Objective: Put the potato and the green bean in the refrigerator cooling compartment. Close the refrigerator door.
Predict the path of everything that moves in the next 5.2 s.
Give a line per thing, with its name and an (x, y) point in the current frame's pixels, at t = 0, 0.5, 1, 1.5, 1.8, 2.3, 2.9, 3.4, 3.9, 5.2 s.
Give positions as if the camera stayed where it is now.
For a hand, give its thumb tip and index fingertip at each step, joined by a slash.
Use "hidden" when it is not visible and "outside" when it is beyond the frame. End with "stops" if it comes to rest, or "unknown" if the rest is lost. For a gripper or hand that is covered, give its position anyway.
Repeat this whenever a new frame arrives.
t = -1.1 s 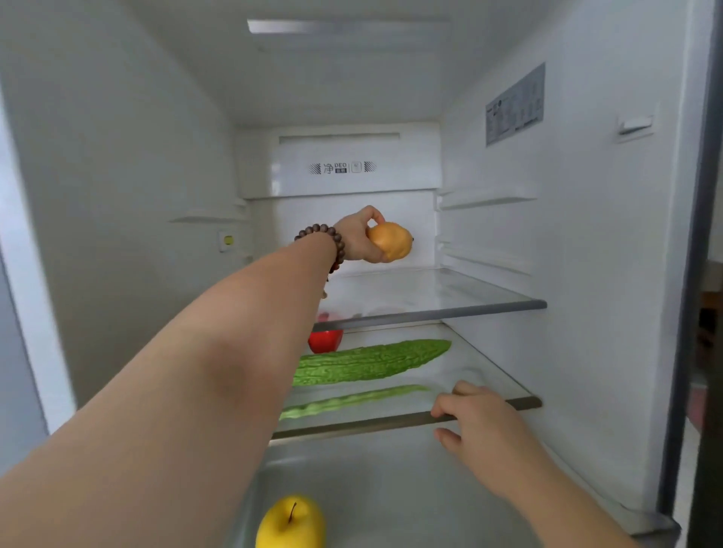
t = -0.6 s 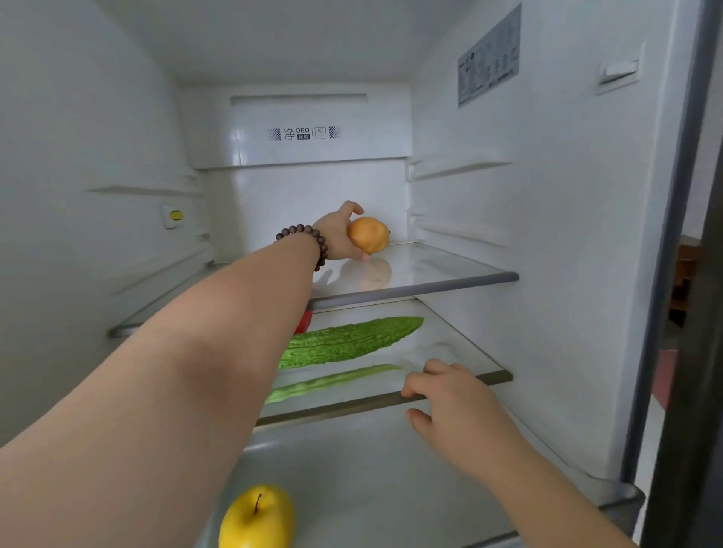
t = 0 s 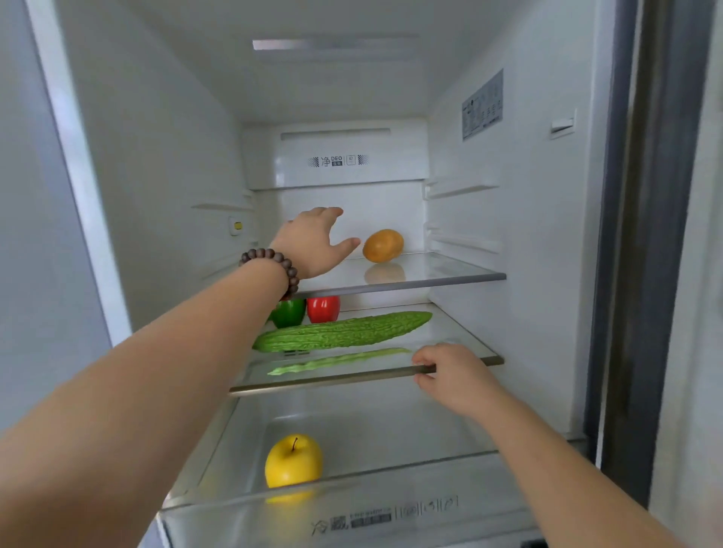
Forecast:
clear plastic fridge drawer: (373, 480) (373, 480) (373, 480) (385, 451) (376, 431) (373, 407) (354, 399) stops
upper refrigerator door: (691, 305) (691, 305) (691, 305) (691, 305) (691, 305) (691, 305) (691, 305) (691, 305) (691, 305) outside
left hand: (357, 235)/(339, 205) (316, 344)/(287, 297) outside/(209, 498) (343, 472)/(230, 458) (338, 443)/(237, 429) (334, 411)/(254, 401) (320, 435)/(256, 397) outside/(368, 511) unknown
right hand: (414, 373)/(409, 359) (454, 440)/(454, 393) (433, 539)/(533, 469) (405, 472)/(501, 430) (394, 443)/(478, 409) (385, 416)/(456, 383) (415, 423)/(451, 380) outside unknown

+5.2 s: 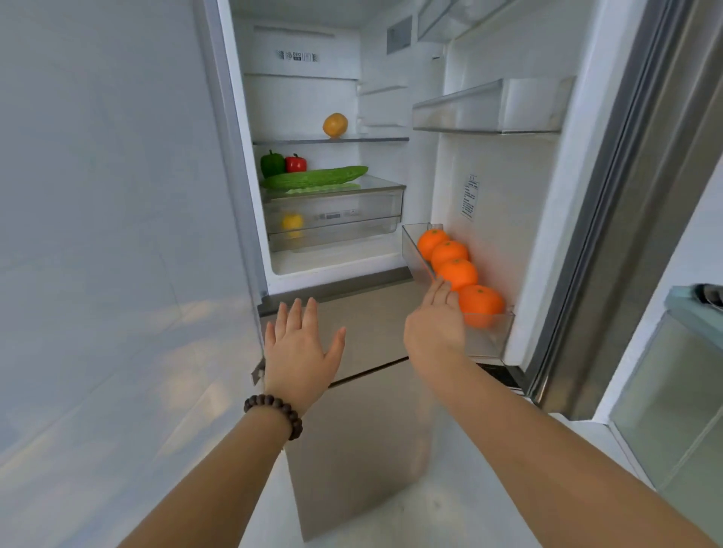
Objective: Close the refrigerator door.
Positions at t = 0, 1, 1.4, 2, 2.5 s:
upper refrigerator door: (525, 186) (426, 161) (389, 157) (366, 136) (356, 141)
left hand: (340, 324)/(308, 293) (303, 293)/(271, 259) (254, 293)/(215, 264) (210, 308)/(170, 281) (163, 321)/(121, 293)
right hand: (421, 308)/(431, 284) (370, 306)/(362, 252) (311, 337)/(307, 287) (251, 272)/(238, 245) (243, 261)/(234, 239)

